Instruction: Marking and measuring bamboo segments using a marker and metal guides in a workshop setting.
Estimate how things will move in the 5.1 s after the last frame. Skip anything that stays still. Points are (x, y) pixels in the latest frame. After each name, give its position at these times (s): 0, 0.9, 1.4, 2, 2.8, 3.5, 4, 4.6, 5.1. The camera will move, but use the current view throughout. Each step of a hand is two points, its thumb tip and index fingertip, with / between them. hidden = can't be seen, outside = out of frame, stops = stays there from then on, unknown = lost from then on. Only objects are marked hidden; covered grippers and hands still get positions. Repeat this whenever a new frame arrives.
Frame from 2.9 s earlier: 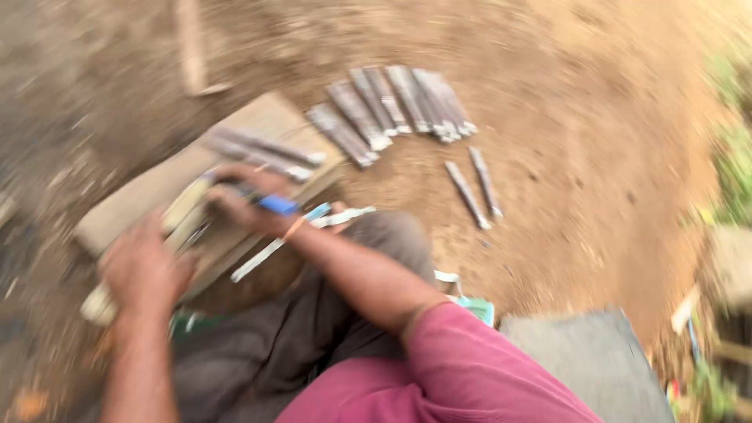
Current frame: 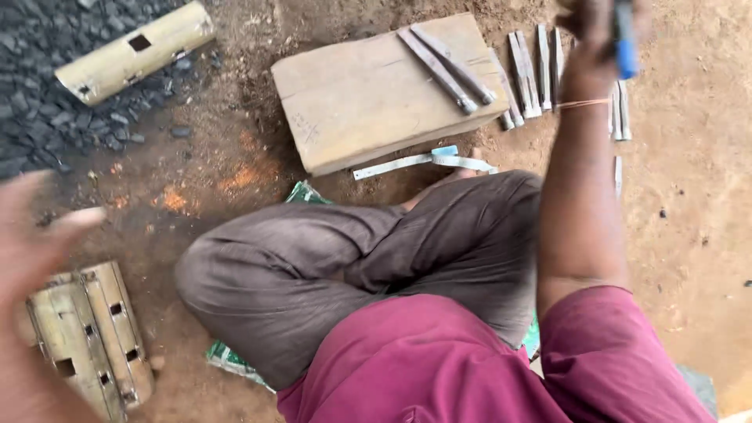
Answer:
blue and black marker pen: (624, 38) (439, 90) (407, 108) (413, 76) (399, 98) (403, 104) (412, 91) stops
pair of tapered metal bars: (447, 68) (420, 76) (382, 97) (361, 111) stops
left hand: (87, 214)/(51, 172) (237, 173)/(206, 145) (248, 142)/(210, 114) (322, 109)/(299, 72) (324, 110)/(304, 80) (324, 108)/(307, 85) stops
right hand: outside (423, 105)/(436, 64) (396, 117)/(395, 88) (376, 78)/(371, 72) (364, 105)/(369, 95) (368, 109)/(371, 101) (378, 96)/(381, 88) (376, 100)/(380, 94) (379, 101)/(384, 98)

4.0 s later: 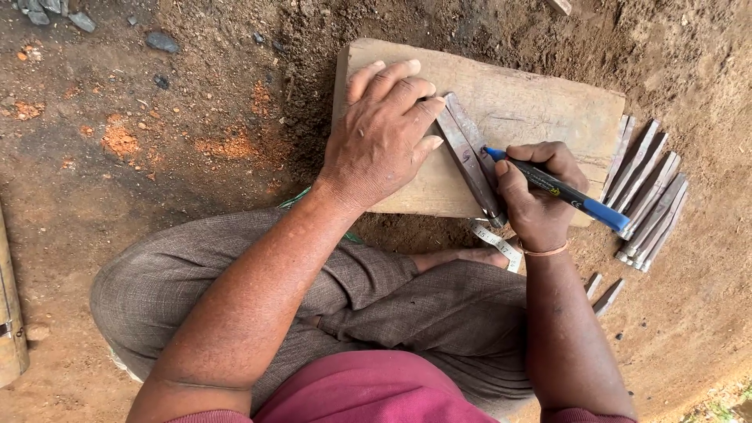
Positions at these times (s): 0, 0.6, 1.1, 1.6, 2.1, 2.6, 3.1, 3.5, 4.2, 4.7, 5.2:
blue and black marker pen: (555, 188) (552, 189) (553, 196) (477, 192) (687, 193) (686, 224) (655, 267) (570, 217) (553, 206) (566, 214) (597, 207)
bamboo segment with square holes: (225, 3) (225, 3) (225, 3) (225, 3) (225, 3) (225, 3) (225, 3) outside outside (632, 119) (513, 223)
pair of tapered metal bars: (472, 157) (472, 157) (472, 157) (452, 149) (687, 155) (696, 245) hidden hidden hidden hidden hidden
left hand: (438, 142)/(437, 102) (435, 144)/(435, 102) (436, 146)/(434, 106) (424, 133)/(436, 83) (413, 122)/(413, 82) (395, 123)/(390, 86) (446, 74)/(449, 13) outside outside (451, 40)/outside (433, 162)/(477, 109)
right hand: (507, 161)/(517, 155) (501, 164)/(511, 161) (505, 167)/(512, 169) (457, 187)/(482, 147) (673, 184)/(721, 162) (683, 214)/(714, 212) (601, 237)/(645, 208) (544, 193)/(570, 185) (531, 177)/(558, 167) (550, 184)/(578, 176) (594, 176)/(609, 163)

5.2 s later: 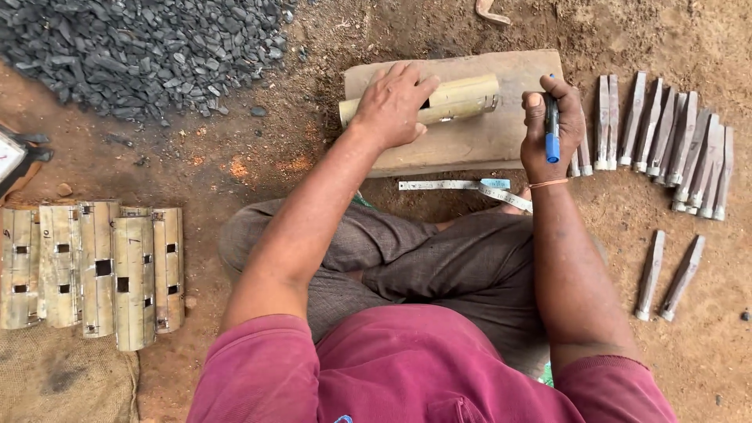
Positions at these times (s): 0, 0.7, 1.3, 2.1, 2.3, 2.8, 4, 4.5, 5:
blue and black marker pen: (551, 120) (544, 118) (537, 125) (556, 132) (547, 122) (528, 119) (514, 128) (498, 124) (503, 126)
bamboo segment with square holes: (419, 105) (411, 92) (420, 91) (443, 83) (410, 113) (416, 138) (407, 126) (422, 120) (418, 115)
left hand: (414, 128)/(431, 81) (371, 133)/(352, 79) (373, 134)/(362, 90) (434, 100)/(454, 80) (416, 140)/(419, 99) (364, 156)/(357, 107) (360, 153)/(349, 116) (354, 154)/(346, 123) (364, 149)/(345, 108)
right hand: (531, 94)/(543, 83) (524, 95)/(538, 80) (524, 107)/(541, 88) (543, 98)/(564, 81) (529, 88)/(549, 72) (499, 103)/(512, 82) (485, 117)/(495, 94) (484, 112)/(495, 85) (483, 112)/(490, 88)

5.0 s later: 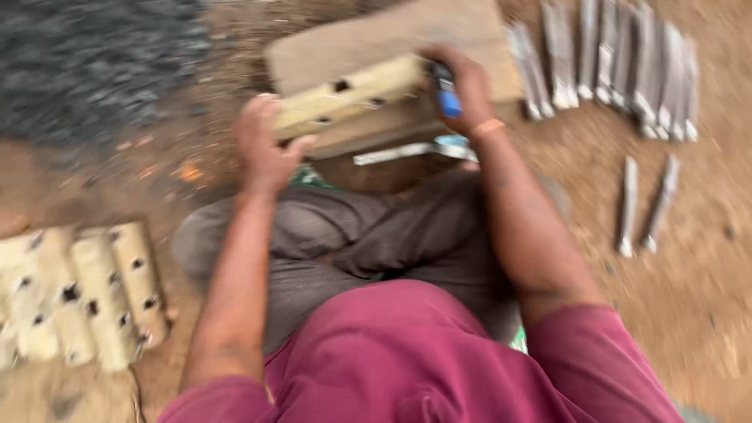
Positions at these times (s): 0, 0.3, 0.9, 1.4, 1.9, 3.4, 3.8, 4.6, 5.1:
blue and black marker pen: (444, 89) (445, 83) (453, 103) (458, 98) (449, 99) (452, 101) (454, 99) (448, 100) (475, 87)
left hand: (309, 142)/(276, 103) (343, 133)/(320, 89) (343, 128)/(330, 86) (349, 129)/(340, 80) (349, 128)/(342, 80) (346, 129)/(345, 82) (347, 127)/(344, 81) (346, 129)/(344, 82) (341, 125)/(342, 82)
right hand: (421, 79)/(422, 52) (415, 81)/(418, 53) (417, 89)/(425, 81) (421, 85)/(430, 78) (414, 85)/(424, 81) (419, 89)/(428, 86) (417, 87)/(425, 84) (413, 88)/(422, 84) (433, 65)/(442, 66)

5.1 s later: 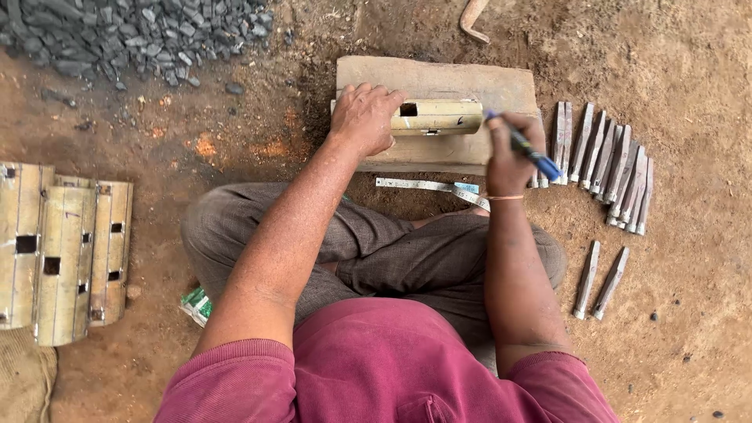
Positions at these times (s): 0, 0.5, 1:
blue and black marker pen: (523, 146) (557, 195) (489, 152)
right hand: (494, 115)/(500, 118) (534, 171)/(531, 156) (464, 133)/(477, 130)

